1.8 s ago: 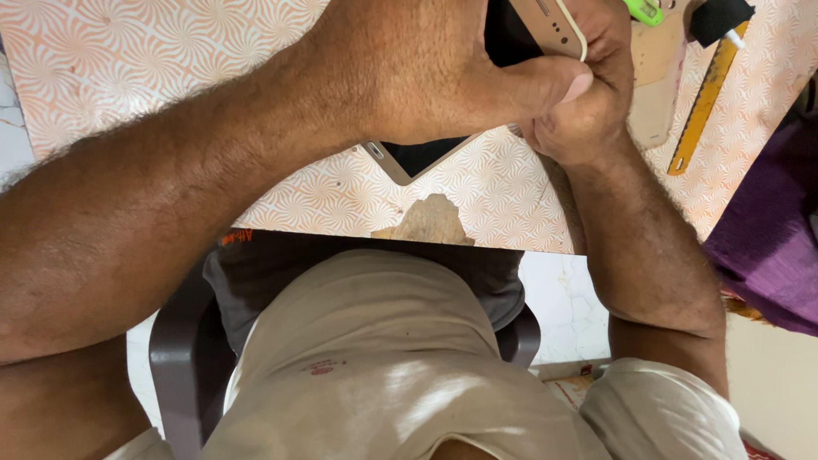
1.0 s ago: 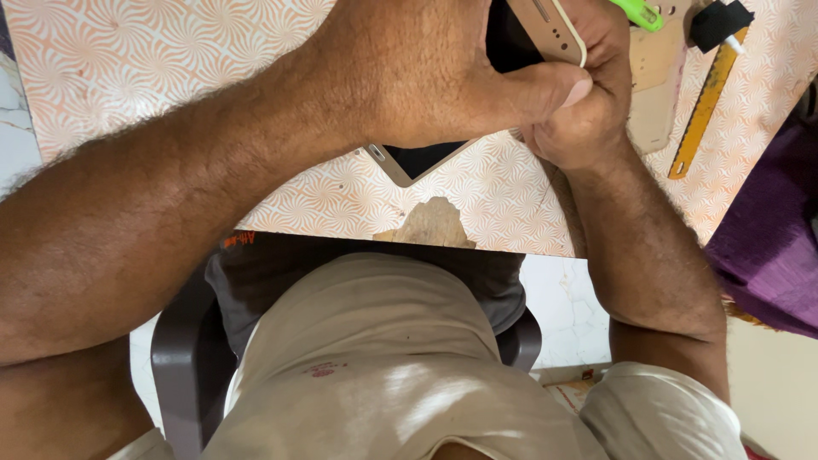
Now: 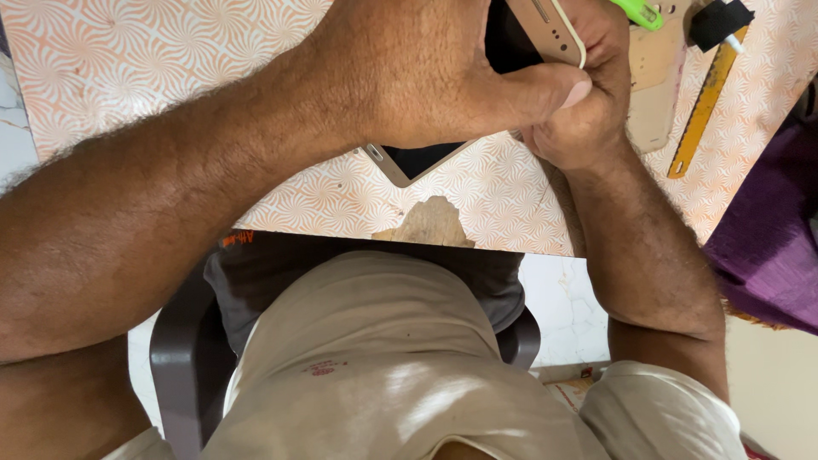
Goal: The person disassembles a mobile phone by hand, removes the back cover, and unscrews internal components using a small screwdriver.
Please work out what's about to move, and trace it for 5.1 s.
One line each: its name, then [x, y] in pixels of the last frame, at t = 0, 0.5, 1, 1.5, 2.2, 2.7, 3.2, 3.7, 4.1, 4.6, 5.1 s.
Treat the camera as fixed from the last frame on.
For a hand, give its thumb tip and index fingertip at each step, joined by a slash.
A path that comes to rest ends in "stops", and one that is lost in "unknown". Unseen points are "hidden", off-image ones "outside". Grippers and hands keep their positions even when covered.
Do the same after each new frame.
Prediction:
gold Samsung smartphone: [498, 60] [498, 63] [506, 78] [505, 74] [506, 75] [504, 75] [505, 76] [507, 74] [512, 76] [515, 69] [515, 66]
left hand: [559, 94]/[528, 25] [559, 95]/[527, 29] [561, 115]/[551, 51] [566, 107]/[547, 56] [561, 108]/[555, 57] [558, 109]/[550, 54] [565, 108]/[550, 51] [572, 110]/[551, 62] [570, 106]/[558, 72] [573, 97]/[557, 53] [571, 92]/[556, 34]
right hand: [562, 91]/[506, 37] [561, 93]/[508, 38] [548, 94]/[523, 51] [551, 94]/[533, 71] [538, 96]/[523, 53] [542, 102]/[510, 50] [553, 105]/[518, 57] [572, 106]/[539, 74] [575, 102]/[547, 62] [577, 96]/[553, 46] [573, 94]/[559, 30]

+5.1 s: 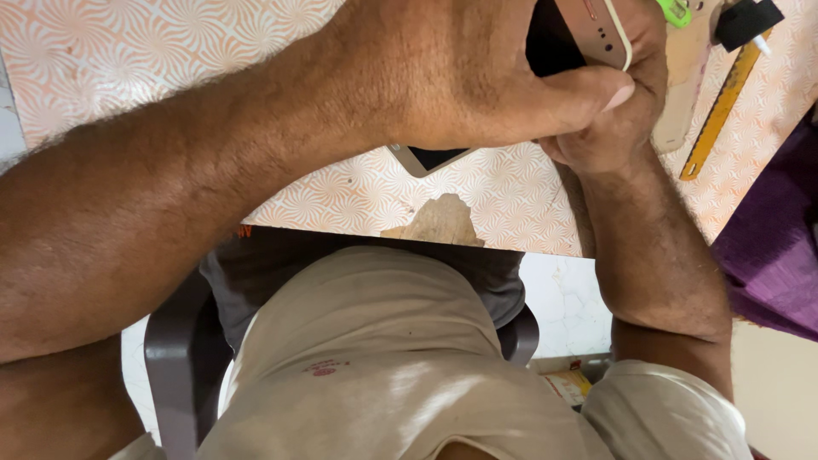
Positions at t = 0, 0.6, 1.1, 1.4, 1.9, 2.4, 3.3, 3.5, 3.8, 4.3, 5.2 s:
right hand: [594, 94]/[580, 27] [591, 98]/[581, 17] [583, 83]/[560, 29] [576, 86]/[574, 24] [584, 83]/[566, 33] [591, 87]/[589, 29] [595, 80]/[588, 26] [595, 79]/[584, 25] [599, 77]/[586, 24] [606, 74]/[589, 24] [612, 75]/[590, 25]

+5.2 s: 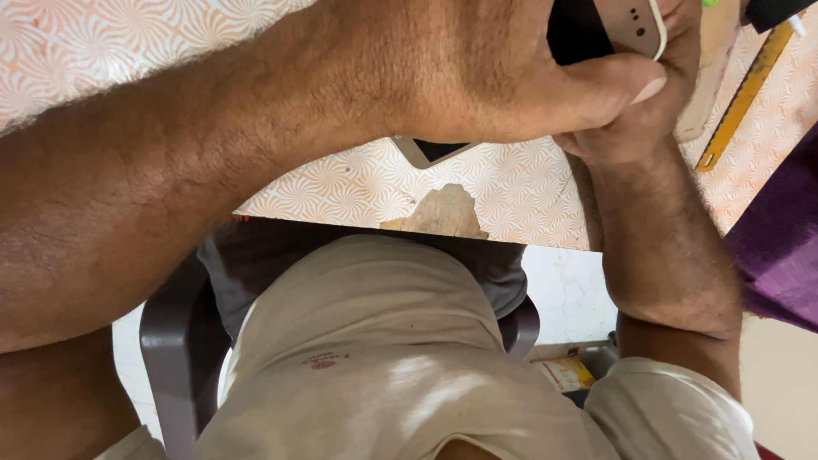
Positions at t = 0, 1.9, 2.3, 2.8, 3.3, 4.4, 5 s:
gold Samsung smartphone: [557, 50] [557, 56] [562, 61] [588, 43] [648, 64] [612, 59] [597, 2]
left hand: [637, 89]/[609, 52] [643, 104]/[592, 26] [646, 107]/[566, 38] [646, 103]/[567, 63] [638, 110]/[555, 75] [653, 118]/outside outside
right hand: [637, 61]/[615, 6] [654, 55]/[618, 8] [664, 52]/[620, 4] [680, 35]/outside [738, 78]/[671, 20] [697, 25]/outside [619, 31]/[569, 60]

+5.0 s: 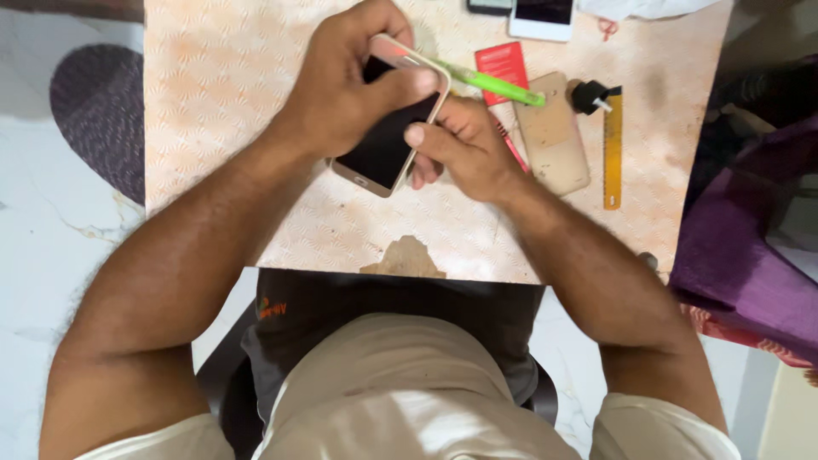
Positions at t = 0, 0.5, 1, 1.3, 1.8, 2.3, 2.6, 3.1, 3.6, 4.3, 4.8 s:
gold Samsung smartphone: [390, 120] [399, 91] [390, 113] [390, 111] [392, 100] [392, 100] [397, 98] [400, 98] [399, 97] [373, 84] [367, 95]
left hand: [427, 70]/[404, 71] [391, 54]/[401, 61] [376, 55]/[384, 86] [376, 52]/[385, 79] [371, 46]/[377, 82] [372, 45]/[373, 84] [371, 49]/[377, 87] [375, 48]/[376, 85] [373, 48]/[370, 88] [400, 92]/[405, 56] [378, 87]/[386, 85]
right hand: [416, 128]/[413, 148] [435, 105]/[417, 113] [432, 136]/[421, 144] [433, 135]/[417, 142] [431, 120]/[413, 131] [436, 125]/[409, 129] [443, 122]/[407, 120] [443, 118]/[414, 119] [439, 116]/[410, 118] [407, 95]/[402, 107] [405, 99]/[409, 100]

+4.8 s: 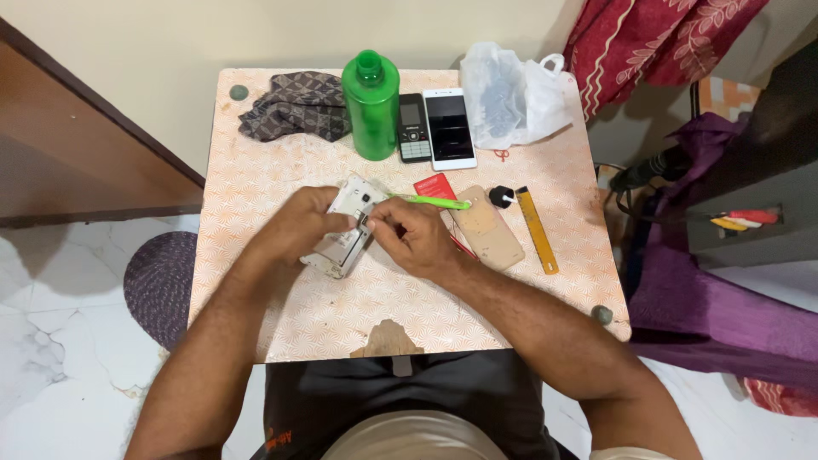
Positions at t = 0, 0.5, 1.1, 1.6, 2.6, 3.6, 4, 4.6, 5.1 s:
gold Samsung smartphone: [346, 226] [353, 232] [348, 222] [348, 222] [359, 225] [341, 211] [343, 215] [344, 214] [356, 220]
yellow utility knife: hidden hidden [410, 226] [410, 226] [406, 207] [402, 199] [403, 216] stops
left hand: [355, 220]/[361, 218] [357, 190]/[327, 167] [368, 248]/[374, 156] [353, 234]/[344, 192] [369, 232]/[361, 207] [347, 205]/[365, 173] [355, 196]/[369, 174] [357, 193]/[374, 197] [374, 198]/[381, 201]
right hand: [371, 224]/[375, 224] [373, 219]/[378, 204] [404, 240]/[391, 176] [418, 248]/[439, 206] [413, 217]/[412, 202] [391, 219]/[395, 183] [415, 183]/[416, 177] [508, 209]/[514, 201] [435, 191]/[457, 175]

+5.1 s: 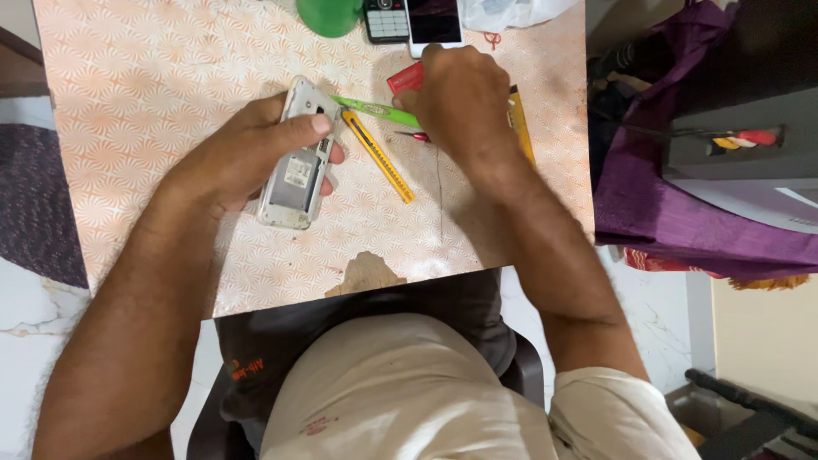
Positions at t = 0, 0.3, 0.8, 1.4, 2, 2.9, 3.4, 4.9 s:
gold Samsung smartphone: [299, 153] [303, 153] [289, 143] [263, 125] [199, 121] [142, 118] [133, 112] [276, 169]
red phone battery: [408, 82] [410, 83] [421, 94] [336, 209] stops
yellow utility knife: [377, 156] [377, 156] [377, 156] [377, 156] [347, 153] [295, 108] [262, 123] hidden
green toothbrush: [383, 112] [383, 112] [383, 112] [383, 112] [342, 121] [303, 98] [269, 83] [269, 83]
left hand: [323, 123]/[329, 120] [323, 117]/[338, 115] [251, 60]/[329, 87] [209, 58]/[284, 77] [140, 46]/[214, 61] [68, 50]/[135, 58] [84, 38]/[141, 47] [278, 147]/[288, 144]
right hand: [398, 101]/[429, 79] [409, 94]/[412, 78] [440, 101]/[430, 83] [374, 188]/[375, 164] [379, 169]/[378, 154] [310, 125]/[317, 100] [273, 63]/[252, 40] [436, 201]/[469, 157]

